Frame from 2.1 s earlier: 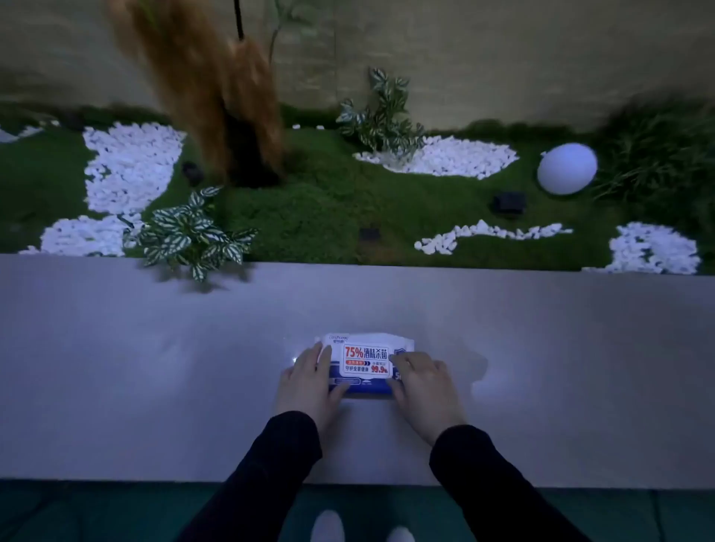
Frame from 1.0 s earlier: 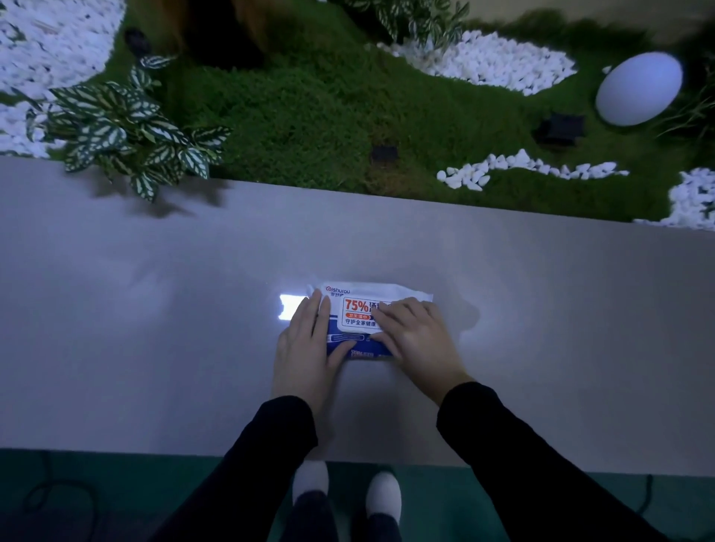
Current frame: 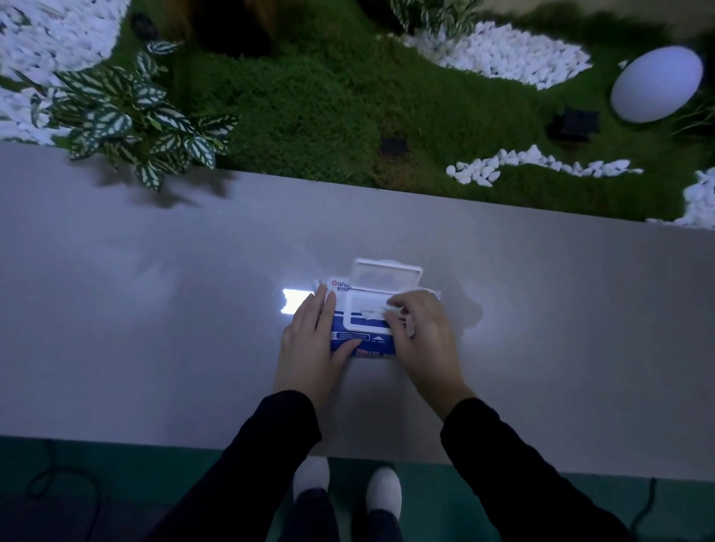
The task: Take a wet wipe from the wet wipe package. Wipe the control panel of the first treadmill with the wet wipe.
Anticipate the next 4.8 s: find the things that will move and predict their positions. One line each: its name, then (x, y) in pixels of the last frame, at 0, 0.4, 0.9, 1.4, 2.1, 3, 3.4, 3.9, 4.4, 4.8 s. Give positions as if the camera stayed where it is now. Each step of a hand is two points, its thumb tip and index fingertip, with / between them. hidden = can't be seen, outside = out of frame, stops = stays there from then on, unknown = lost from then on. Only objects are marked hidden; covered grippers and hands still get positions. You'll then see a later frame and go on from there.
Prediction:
blue and white wet wipe package: (374, 317) (374, 318) (372, 319) (369, 321) (367, 318) (387, 335) (396, 344) stops
white wet wipe: hidden (373, 315) (376, 302) (433, 322) (451, 343) (578, 432) hidden hidden hidden hidden
left hand: (356, 337)/(329, 297) (356, 337)/(328, 295) (356, 335)/(329, 292) (371, 323)/(332, 257) (375, 372)/(362, 334) (509, 425)/(510, 421) unknown
right hand: (392, 313)/(390, 304) (376, 312)/(382, 310) (399, 299)/(398, 305) (461, 294)/(462, 299) (477, 309)/(483, 317) (693, 399)/outside unknown

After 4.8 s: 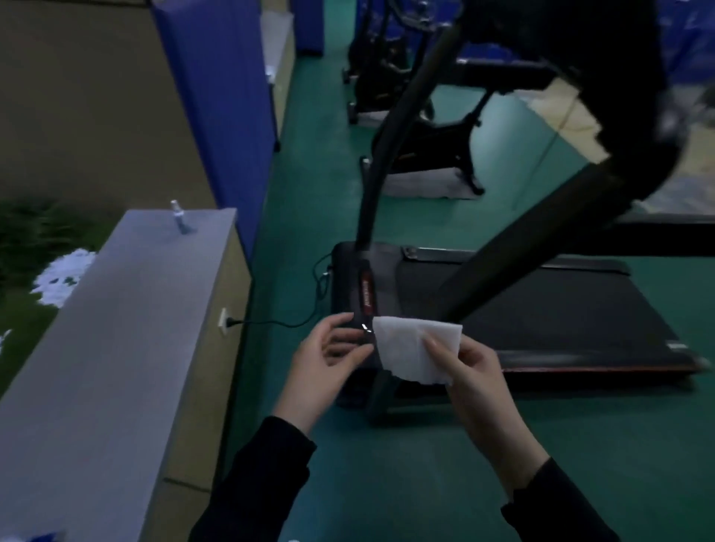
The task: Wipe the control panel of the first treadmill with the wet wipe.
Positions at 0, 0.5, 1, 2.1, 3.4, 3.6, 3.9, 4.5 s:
white wet wipe: (416, 349) outside outside outside outside outside (694, 167) (688, 88)
left hand: (370, 349)/(360, 320) (574, 403)/(546, 375) outside/(677, 375) outside outside outside outside outside
right hand: (423, 338)/(411, 342) outside outside outside outside outside (695, 156)/(688, 169) (690, 75)/(678, 92)

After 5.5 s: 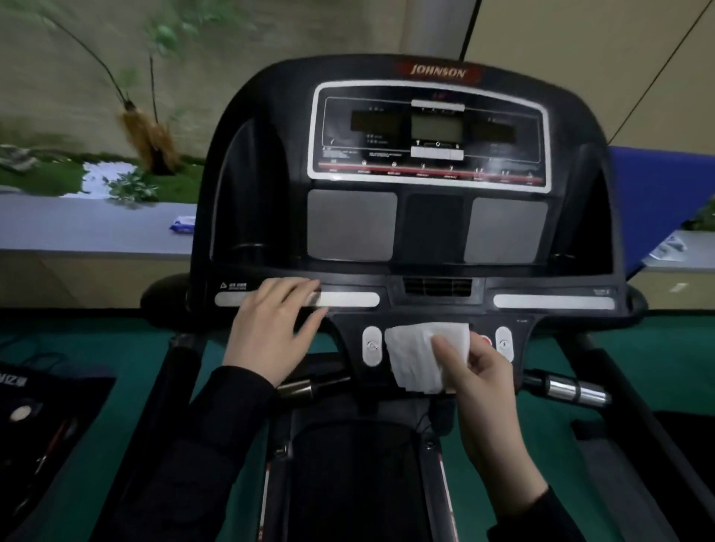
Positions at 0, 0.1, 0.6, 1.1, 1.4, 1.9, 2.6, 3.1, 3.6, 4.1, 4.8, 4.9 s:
white wet wipe: (425, 355) (439, 336) (463, 257) (458, 154) (416, 135) (391, 143) (423, 126) (387, 108) (332, 123) (315, 158) (374, 140) (389, 114)
left hand: (322, 306)/(313, 287) (334, 292)/(326, 273) (353, 246)/(339, 236) (328, 202)/(316, 192) (309, 183)/(300, 174) (306, 180)/(298, 172) (298, 178)/(292, 168) (320, 184)/(288, 140) (323, 191)/(290, 145) (325, 197)/(291, 144) (326, 189)/(290, 143) (326, 189)/(290, 143)
right hand: (434, 339)/(428, 343) (450, 321)/(438, 324) (466, 238)/(462, 245) (452, 153)/(454, 140) (416, 153)/(423, 120) (397, 154)/(395, 134) (424, 140)/(426, 129) (392, 122)/(394, 111) (345, 136)/(343, 126) (333, 170)/(326, 158) (381, 153)/(381, 141) (392, 127)/(395, 119)

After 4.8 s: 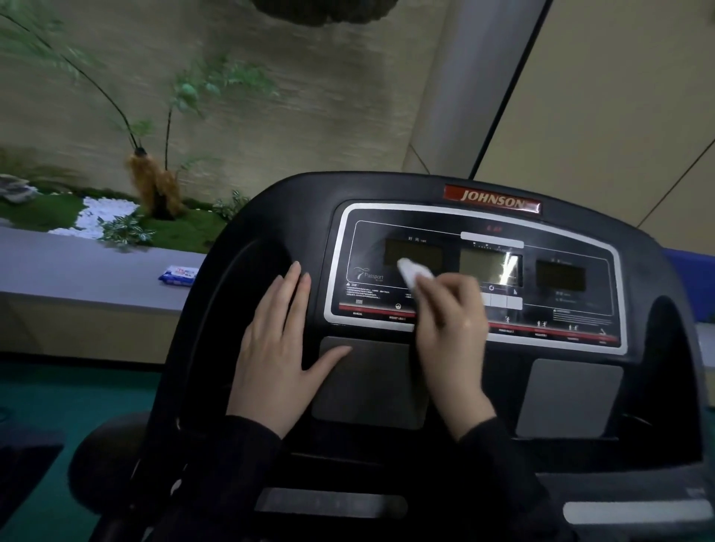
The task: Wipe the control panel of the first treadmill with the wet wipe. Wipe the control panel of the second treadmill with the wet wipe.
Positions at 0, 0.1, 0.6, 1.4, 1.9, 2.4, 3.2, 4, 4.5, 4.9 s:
white wet wipe: (413, 274) (434, 245) (410, 269) (455, 271) (496, 295) (533, 311) (602, 250) (571, 311) (571, 332) (507, 392)
left hand: (349, 344)/(306, 274) (349, 343)/(306, 273) (352, 342)/(309, 275) (425, 328)/(382, 264) (472, 359)/(420, 289) (496, 388)/(427, 323) (503, 389)/(428, 325) (498, 389)/(429, 326) (463, 418)/(410, 363) (376, 515)/(322, 463)
right hand: (420, 291)/(421, 276) (437, 261)/(440, 249) (420, 287)/(421, 274) (471, 288)/(469, 273) (510, 311)/(507, 295) (546, 325)/(543, 311) (608, 267)/(603, 257) (581, 330)/(581, 316) (582, 341)/(578, 327) (518, 402)/(510, 388)

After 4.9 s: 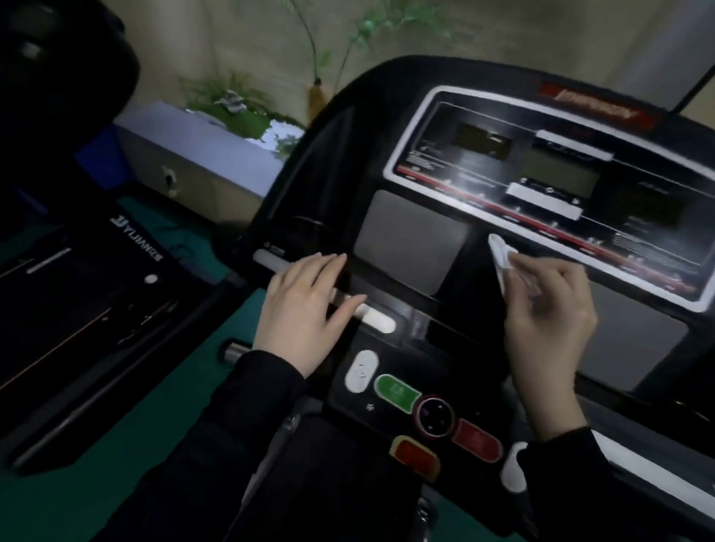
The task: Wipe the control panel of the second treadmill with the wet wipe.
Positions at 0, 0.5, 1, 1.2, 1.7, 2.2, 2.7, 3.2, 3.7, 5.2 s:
white wet wipe: (507, 262) (159, 335) outside outside outside outside outside outside outside outside
left hand: (359, 293)/(340, 259) outside outside outside unknown
right hand: (514, 273)/(512, 259) (169, 339)/(160, 325) outside outside outside outside outside outside outside outside

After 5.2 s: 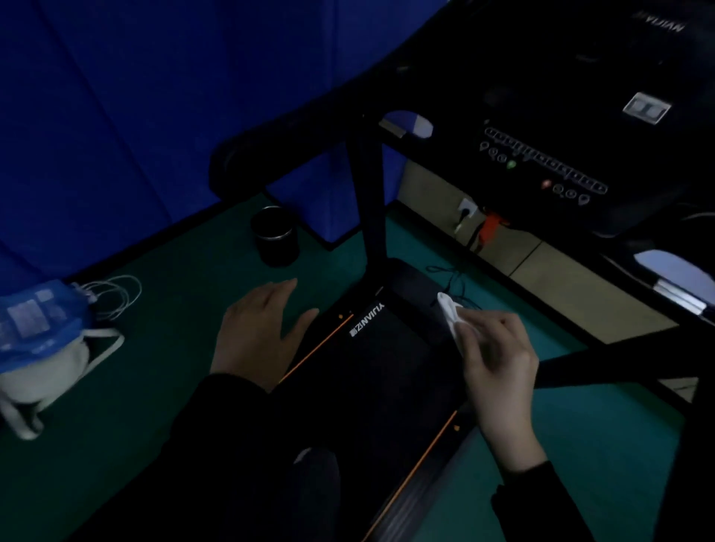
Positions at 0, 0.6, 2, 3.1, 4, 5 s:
white wet wipe: (452, 317) (550, 176) (624, 96) (686, 58) (635, 27) (672, 11)
left hand: (312, 311)/(289, 292) (433, 150)/(411, 148) (559, 50)/(551, 33) (568, 58)/(553, 32) stops
right hand: (461, 325)/(457, 311) (557, 191)/(556, 176) (624, 106)/(630, 92) (678, 69)/(685, 63) (632, 41)/(635, 32) (668, 25)/(668, 20)

